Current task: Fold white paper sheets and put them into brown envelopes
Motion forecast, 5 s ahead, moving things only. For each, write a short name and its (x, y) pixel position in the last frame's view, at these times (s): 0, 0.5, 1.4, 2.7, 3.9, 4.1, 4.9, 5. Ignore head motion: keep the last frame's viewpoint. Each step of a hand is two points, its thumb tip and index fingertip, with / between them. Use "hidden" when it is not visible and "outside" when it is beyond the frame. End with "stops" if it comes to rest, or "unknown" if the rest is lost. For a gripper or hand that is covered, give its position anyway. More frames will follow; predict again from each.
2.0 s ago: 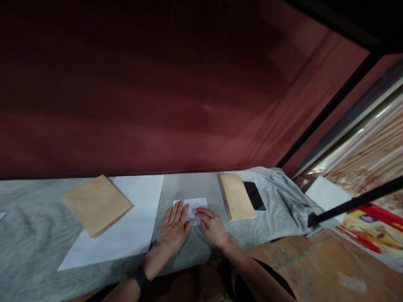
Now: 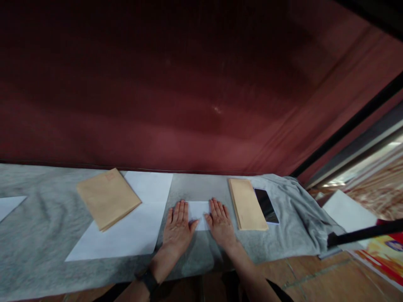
left hand: (195, 220)/(186, 204) (204, 222)/(204, 207) (201, 220)/(194, 204) (206, 227)/(208, 214) (205, 222)/(203, 206) (203, 222)/(199, 205) stops
right hand: (207, 215)/(210, 202) (215, 211)/(210, 201) (209, 215)/(210, 201) (218, 213)/(208, 206) (211, 220)/(210, 205) (211, 221)/(212, 204) (205, 226)/(208, 207) (206, 226)/(207, 207)

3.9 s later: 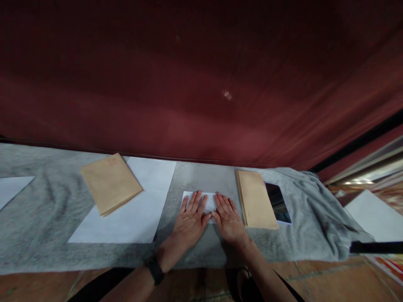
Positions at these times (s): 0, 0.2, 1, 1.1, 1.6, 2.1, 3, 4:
folded white paper sheet: (203, 207) (203, 208) (202, 207) (201, 207) (200, 208) (200, 206) (210, 199) (206, 211)
left hand: (208, 215)/(207, 198) (206, 215)/(203, 197) (205, 216)/(203, 199) (205, 216)/(204, 200) (189, 198)/(190, 189) (193, 192)/(189, 196) (195, 200)/(192, 181) (215, 239)/(216, 212)
right hand: (214, 214)/(214, 197) (215, 214)/(216, 197) (208, 219)/(212, 200) (208, 220)/(211, 200) (207, 218)/(211, 200) (198, 225)/(206, 199) (226, 199)/(223, 199) (224, 208)/(225, 204)

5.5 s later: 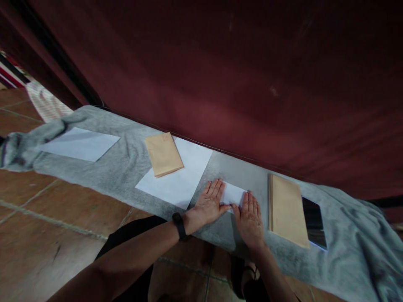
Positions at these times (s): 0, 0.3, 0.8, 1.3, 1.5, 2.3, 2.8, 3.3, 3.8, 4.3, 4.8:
left hand: (230, 208)/(223, 185) (230, 207)/(225, 187) (224, 205)/(227, 190) (222, 207)/(222, 188) (218, 205)/(222, 193) (228, 182)/(225, 184) (220, 186)/(221, 176) (217, 187)/(221, 180) (224, 191)/(225, 183) (229, 201)/(224, 182) (223, 199)/(223, 183)
right hand: (234, 208)/(246, 193) (238, 209)/(247, 195) (227, 207)/(235, 192) (235, 209)/(247, 195) (236, 210)/(248, 195) (253, 200)/(247, 203) (248, 196)/(247, 192) (248, 197)/(249, 188) (233, 201)/(234, 188) (236, 201)/(243, 190) (233, 203)/(240, 191)

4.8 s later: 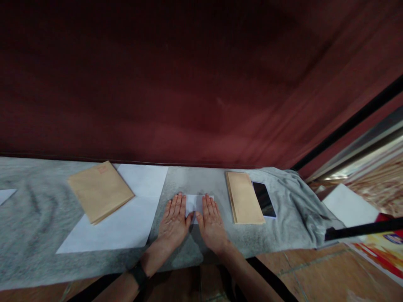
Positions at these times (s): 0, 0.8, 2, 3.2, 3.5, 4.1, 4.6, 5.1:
left hand: (189, 214)/(185, 198) (196, 238)/(198, 216) (194, 215)/(194, 200) (189, 218)/(185, 201) (194, 234)/(187, 211) (202, 248)/(204, 226) (191, 232)/(194, 215) (186, 220)/(183, 202)
right hand: (199, 215)/(203, 200) (201, 213)/(205, 199) (202, 214)/(209, 200) (196, 215)/(200, 201) (199, 215)/(203, 200) (187, 217)/(185, 204) (196, 216)/(196, 202) (196, 218)/(201, 202)

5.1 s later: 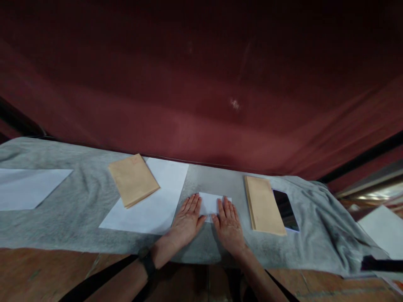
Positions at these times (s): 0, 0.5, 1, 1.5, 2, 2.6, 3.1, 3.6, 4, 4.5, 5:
left hand: (204, 217)/(202, 200) (203, 222)/(201, 202) (215, 241)/(216, 219) (219, 252)/(218, 226) (218, 245)/(218, 222) (210, 226)/(207, 206) (209, 213)/(203, 195) (205, 213)/(204, 196) (205, 211)/(201, 195) (205, 212)/(200, 195) (206, 222)/(211, 206)
right hand: (214, 217)/(219, 202) (214, 218)/(222, 201) (209, 209)/(203, 201) (204, 210)/(199, 203) (207, 211)/(205, 200) (218, 216)/(224, 202) (222, 218)/(230, 203) (210, 216)/(215, 200) (216, 212)/(224, 198) (222, 212)/(231, 199) (211, 219)/(213, 203)

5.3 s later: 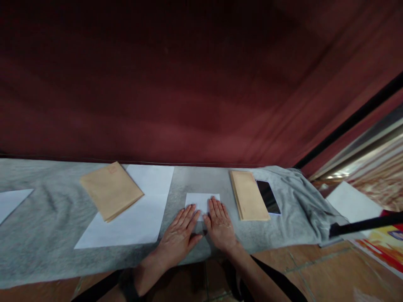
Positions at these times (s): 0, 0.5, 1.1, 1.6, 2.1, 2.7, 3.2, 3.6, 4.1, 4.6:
left hand: (199, 235)/(200, 213) (200, 243)/(201, 219) (198, 213)/(202, 199) (195, 208)/(195, 194) (197, 208)/(189, 193) (198, 211)/(196, 194) (198, 212)/(198, 197) (200, 211)/(194, 194) (200, 211)/(192, 195) (194, 211)/(189, 196)
right hand: (206, 217)/(209, 201) (206, 215)/(211, 200) (205, 208)/(206, 196) (203, 205)/(207, 194) (209, 208)/(217, 195) (210, 209)/(214, 196) (204, 210)/(207, 196) (206, 209)/(212, 195) (212, 206)/(215, 193) (201, 213)/(207, 198)

